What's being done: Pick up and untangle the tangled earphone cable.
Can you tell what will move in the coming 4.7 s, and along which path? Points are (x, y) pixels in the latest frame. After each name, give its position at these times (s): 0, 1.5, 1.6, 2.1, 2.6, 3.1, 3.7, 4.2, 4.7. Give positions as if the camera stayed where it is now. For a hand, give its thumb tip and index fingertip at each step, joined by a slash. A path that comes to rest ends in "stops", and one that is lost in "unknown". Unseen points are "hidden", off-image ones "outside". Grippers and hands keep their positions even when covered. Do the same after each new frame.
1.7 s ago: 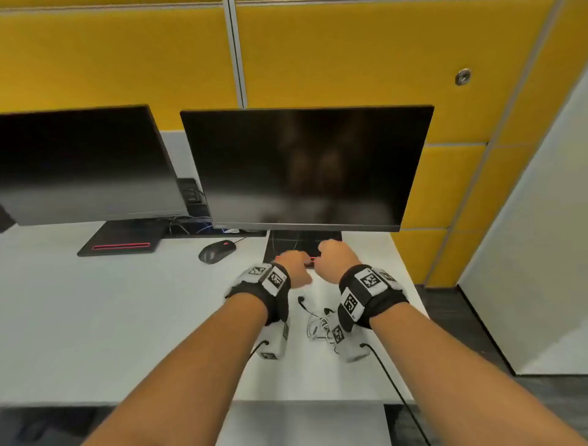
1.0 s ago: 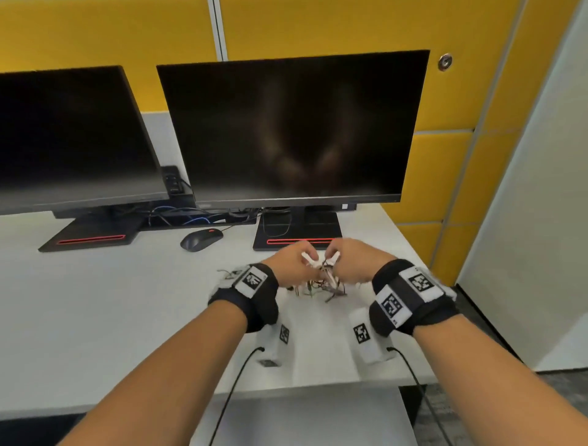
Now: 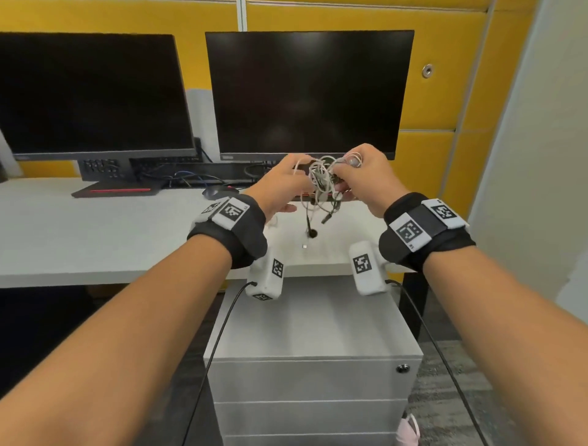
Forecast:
tangled white and black earphones: (322, 179) (304, 139) (304, 140) (303, 140) (295, 137) (303, 135) (295, 144) (303, 142) (298, 147)
left hand: (313, 186)/(319, 163) (298, 141)/(297, 137) (299, 139)/(296, 136) (295, 143)/(294, 146) (283, 138)/(284, 138) (288, 141)/(294, 137) (291, 145)/(290, 143) (287, 142)/(294, 143) (293, 149)/(284, 138)
right hand: (337, 165)/(342, 162) (307, 137)/(305, 138) (307, 138)/(307, 141) (309, 142)/(302, 140) (315, 138)/(313, 134) (309, 141)/(306, 138) (304, 140)/(306, 134) (308, 144)/(323, 136) (309, 144)/(321, 136)

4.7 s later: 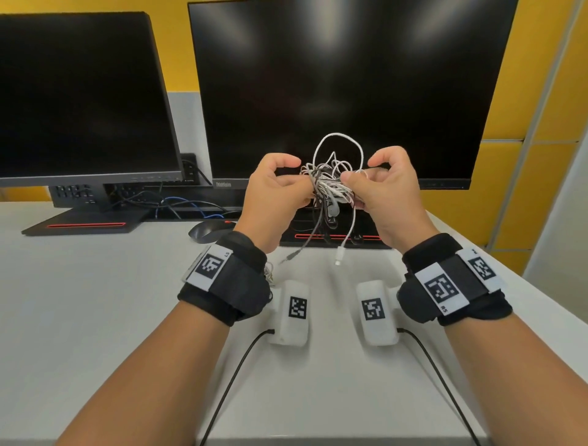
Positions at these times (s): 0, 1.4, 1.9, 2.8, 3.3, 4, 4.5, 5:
tangled white and black earphones: (329, 182) (333, 169) (328, 169) (322, 181) (315, 179) (311, 176) (323, 171) (328, 168)
left hand: (317, 182)/(304, 164) (326, 176)/(320, 168) (313, 169)/(299, 135) (312, 169)/(310, 175) (308, 162)/(300, 165) (306, 164)/(303, 162) (297, 153)/(309, 147) (325, 180)/(324, 158)
right hand: (345, 172)/(364, 160) (346, 158)/(337, 158) (347, 154)/(342, 147) (338, 161)/(331, 167) (329, 168)/(326, 162) (326, 174)/(318, 157) (346, 160)/(346, 160) (335, 171)/(327, 131)

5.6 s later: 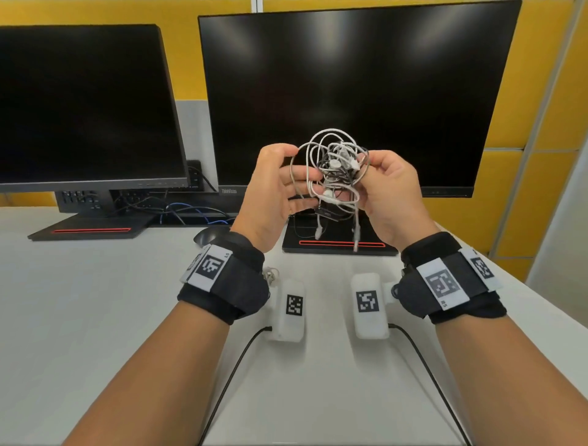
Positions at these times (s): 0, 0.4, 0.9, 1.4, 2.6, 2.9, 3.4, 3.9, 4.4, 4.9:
tangled white and black earphones: (335, 171) (332, 183) (317, 185) (334, 187) (333, 210) (331, 206) (325, 203) (329, 200) (332, 197) (335, 202)
left hand: (285, 151)/(300, 149) (333, 186)/(336, 177) (306, 168)/(306, 170) (319, 189)/(325, 186) (316, 186)/(319, 189) (324, 188)/(326, 187) (314, 178)/(316, 173) (319, 185)/(324, 181) (331, 187)/(311, 187) (335, 200)/(322, 187)
right hand: (349, 161)/(351, 156) (344, 169)/(339, 163) (326, 180)/(314, 179) (345, 165)/(341, 164) (340, 175)/(332, 178) (345, 183)/(338, 174) (342, 183)/(339, 180) (346, 182)/(341, 185) (354, 172)/(351, 169) (345, 170)/(345, 166)

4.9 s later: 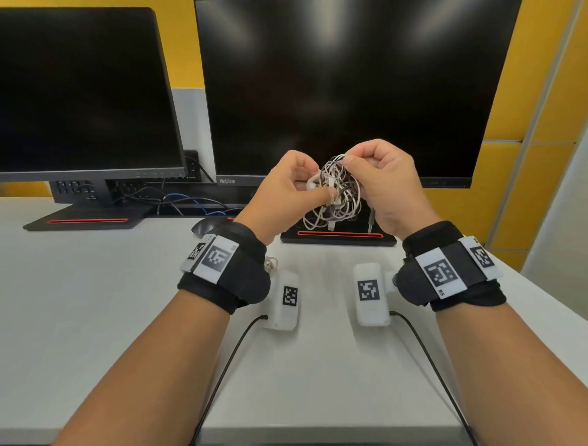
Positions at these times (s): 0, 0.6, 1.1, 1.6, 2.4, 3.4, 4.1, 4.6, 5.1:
tangled white and black earphones: (334, 191) (326, 191) (333, 191) (325, 194) (318, 190) (334, 184) (333, 195) (329, 200) (330, 190)
left hand: (335, 189)/(322, 176) (317, 169)/(329, 169) (326, 179)/(325, 171) (323, 180)/(312, 163) (316, 164)/(310, 170) (325, 164)/(330, 174) (320, 186)/(323, 187) (323, 167)/(328, 166) (321, 178)/(314, 182)
right hand: (345, 159)/(345, 155) (323, 176)/(324, 171) (335, 169)/(332, 164) (330, 165)/(325, 171) (327, 165)/(335, 186) (345, 169)/(359, 145) (356, 173)/(352, 163) (337, 190)/(343, 180) (340, 167)/(333, 181)

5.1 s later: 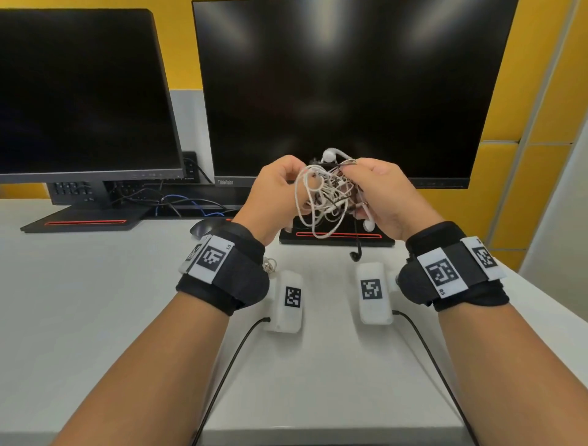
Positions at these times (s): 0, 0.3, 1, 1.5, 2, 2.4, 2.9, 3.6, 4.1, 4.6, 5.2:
tangled white and black earphones: (329, 191) (327, 190) (330, 192) (316, 193) (321, 185) (334, 195) (313, 200) (336, 192) (319, 190) (321, 195) (341, 185)
left hand: (320, 179)/(312, 183) (302, 152)/(310, 166) (331, 189)/(326, 176) (307, 169)/(311, 173) (302, 164)/(314, 164) (331, 182)/(326, 181) (301, 173)/(310, 170) (327, 182)/(321, 185) (299, 172)/(303, 162) (309, 171)/(303, 166) (326, 190)/(326, 190)
right hand: (339, 168)/(332, 182) (345, 159)/(343, 174) (335, 190)/(320, 159) (350, 162)/(341, 164) (332, 173)/(341, 180) (339, 177)/(352, 173) (321, 188)/(318, 186) (367, 164)/(363, 161) (376, 125)/(334, 169) (339, 159)/(324, 171) (343, 167)/(353, 161)

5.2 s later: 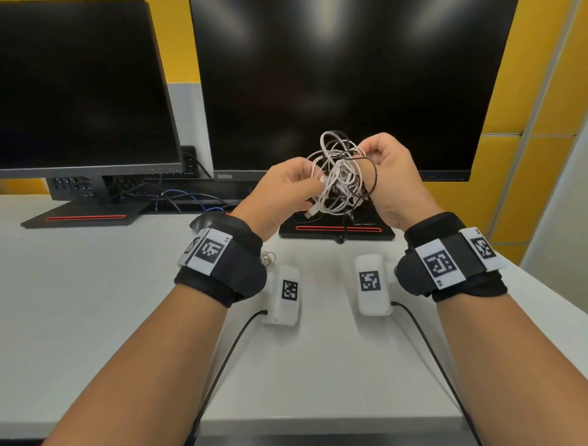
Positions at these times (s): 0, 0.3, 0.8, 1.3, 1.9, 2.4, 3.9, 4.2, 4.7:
tangled white and black earphones: (340, 177) (335, 181) (327, 192) (323, 187) (326, 182) (323, 182) (326, 174) (327, 184) (325, 181)
left hand: (325, 182)/(325, 183) (334, 180)/(328, 173) (305, 182)/(318, 174) (316, 168)/(310, 170) (294, 172)/(307, 161) (311, 166)/(302, 170) (330, 171)/(340, 175) (314, 167)/(304, 190) (322, 171)/(326, 170)
right hand: (342, 159)/(352, 153) (333, 164)/(341, 156) (342, 179)/(337, 171) (340, 167)/(333, 161) (349, 165)/(343, 169) (344, 167)/(339, 173) (328, 169)/(336, 147) (343, 174)/(338, 167) (328, 175)/(334, 161)

